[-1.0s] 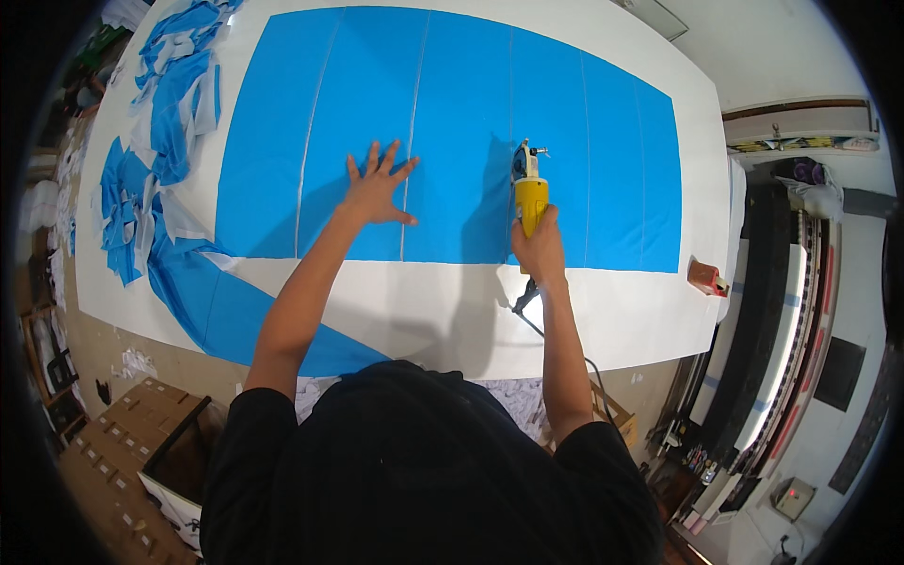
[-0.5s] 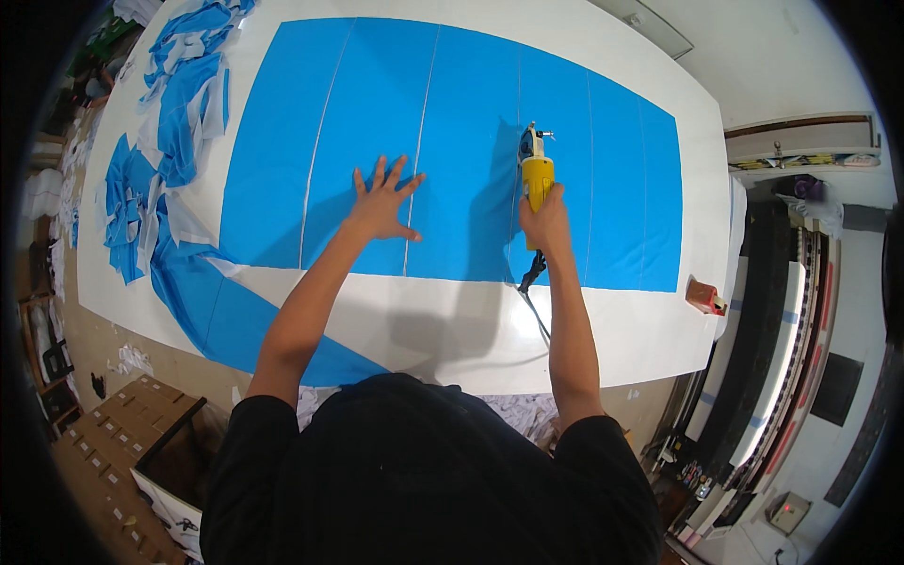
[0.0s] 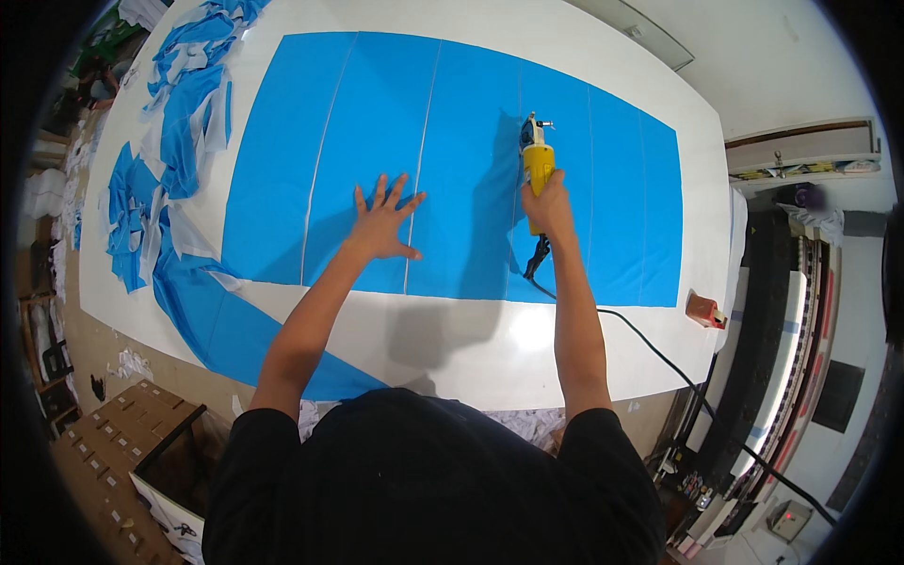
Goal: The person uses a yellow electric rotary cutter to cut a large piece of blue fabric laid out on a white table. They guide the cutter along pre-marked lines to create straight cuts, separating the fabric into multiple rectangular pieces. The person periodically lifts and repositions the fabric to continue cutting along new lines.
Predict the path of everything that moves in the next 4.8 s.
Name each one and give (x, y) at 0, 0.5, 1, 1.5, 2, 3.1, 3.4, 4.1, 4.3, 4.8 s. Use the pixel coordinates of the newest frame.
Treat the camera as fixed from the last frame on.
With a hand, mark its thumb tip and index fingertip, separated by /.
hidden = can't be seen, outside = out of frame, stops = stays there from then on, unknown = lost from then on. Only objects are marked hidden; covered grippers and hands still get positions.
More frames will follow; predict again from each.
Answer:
yellow electric rotary cutter: (538, 160) (540, 130) (541, 99) (539, 77) (547, 67) (621, 399) (593, 409) (590, 380) (608, 374) (619, 361)
large blue fabric sheet: (573, 188) (573, 188) (573, 188) (573, 188) (573, 188) (580, 265) (563, 253) (535, 252) stops
small blue fabric piece with pale underside: hidden hidden hidden hidden hidden (454, 263) (448, 269) (229, 271) (367, 195) (465, 73)
left hand: (414, 264)/(421, 195) (416, 264)/(422, 197) (416, 264)/(423, 198) (415, 265)/(422, 199) (418, 264)/(421, 200) (492, 227)/(497, 218) (440, 287)/(434, 259) (190, 218)/(178, 187) (399, 120)/(365, 79) (422, 100)/(398, 72)
right hand: (526, 183)/(551, 181) (528, 149)/(552, 148) (528, 116)/(554, 114) (528, 92)/(552, 89) (538, 73)/(561, 81) (616, 407)/(617, 402) (585, 417)/(587, 412) (584, 384)/(583, 384) (603, 376)/(601, 377) (618, 364)/(615, 364)

